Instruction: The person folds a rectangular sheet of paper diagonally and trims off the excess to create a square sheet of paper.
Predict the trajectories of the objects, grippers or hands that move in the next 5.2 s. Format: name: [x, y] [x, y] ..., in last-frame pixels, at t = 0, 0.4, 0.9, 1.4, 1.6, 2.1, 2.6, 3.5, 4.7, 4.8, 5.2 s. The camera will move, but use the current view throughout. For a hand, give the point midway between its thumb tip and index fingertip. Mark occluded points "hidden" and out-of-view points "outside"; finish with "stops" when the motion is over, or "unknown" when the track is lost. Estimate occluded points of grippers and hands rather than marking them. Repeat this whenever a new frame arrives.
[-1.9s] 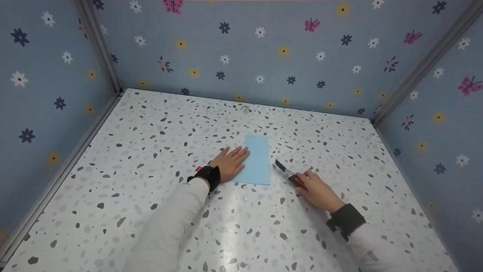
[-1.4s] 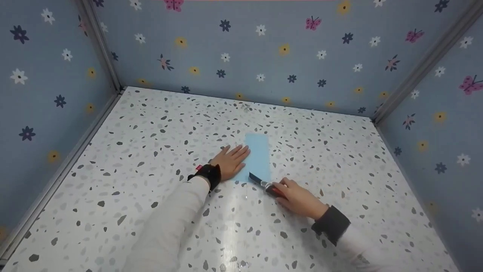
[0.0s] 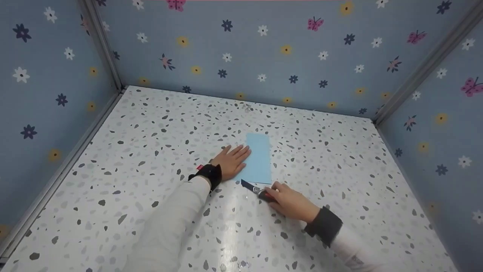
black and orange utility knife: [267, 196] [267, 197] [267, 197] [268, 196] [268, 196] [268, 196] [272, 196] [277, 197] [279, 197] [279, 197] [280, 193]
right hand: [262, 194] [262, 194] [262, 194] [263, 195] [262, 195] [262, 195] [266, 197] [272, 199] [275, 199] [275, 199] [276, 195]

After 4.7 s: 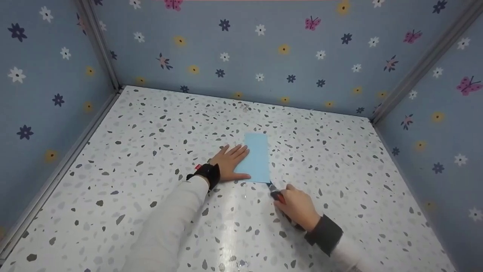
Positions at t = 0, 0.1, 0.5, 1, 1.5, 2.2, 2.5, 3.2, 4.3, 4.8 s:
black and orange utility knife: [278, 196] [278, 196] [278, 192] [281, 191] [281, 186] [280, 179] [279, 177] [279, 173] [277, 165] [277, 161]
right hand: [273, 198] [274, 198] [274, 194] [276, 193] [276, 188] [276, 181] [276, 179] [275, 176] [275, 168] [274, 164]

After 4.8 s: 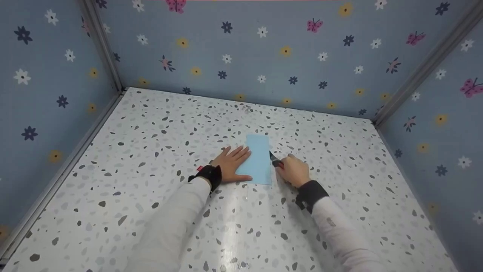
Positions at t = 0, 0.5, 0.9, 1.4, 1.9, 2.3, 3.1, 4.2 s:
black and orange utility knife: [278, 163] [277, 160] [277, 157] [277, 154] [277, 152] [276, 150] stops
right hand: [276, 166] [274, 162] [274, 159] [274, 157] [273, 154] [273, 152] stops

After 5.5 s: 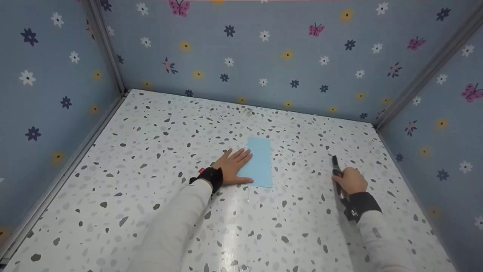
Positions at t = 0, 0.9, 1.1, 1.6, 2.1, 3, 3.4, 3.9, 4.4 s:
black and orange utility knife: [338, 176] [346, 179] [346, 179] [347, 181] stops
right hand: [331, 176] [340, 178] [340, 178] [321, 162] [270, 161] [247, 159] [246, 160] stops

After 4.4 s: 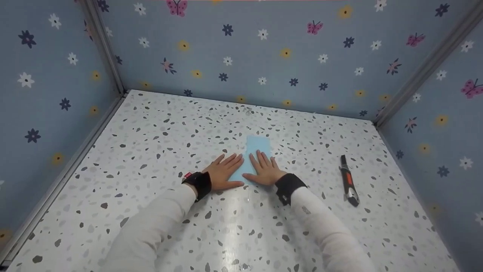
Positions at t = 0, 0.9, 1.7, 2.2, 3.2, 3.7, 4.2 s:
large light blue paper sheet: [240, 172] [240, 172] [240, 172] [240, 172] [240, 172] [256, 169] [258, 169]
narrow light blue paper strip: [258, 156] [278, 163] [306, 165] [308, 166] [309, 169] stops
right hand: [243, 160] [267, 167] [294, 169] [295, 168] [255, 169] stops

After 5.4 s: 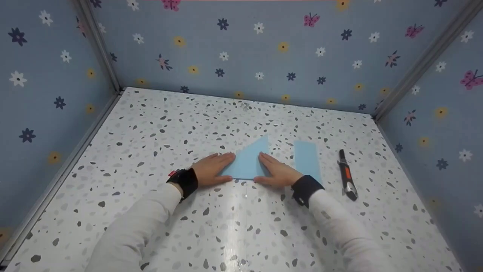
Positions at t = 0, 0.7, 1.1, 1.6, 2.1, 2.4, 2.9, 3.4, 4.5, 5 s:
large light blue paper sheet: [248, 164] [248, 164] [248, 164] [248, 163] [248, 163] [247, 163] [248, 161] [248, 158] [251, 169] [251, 173]

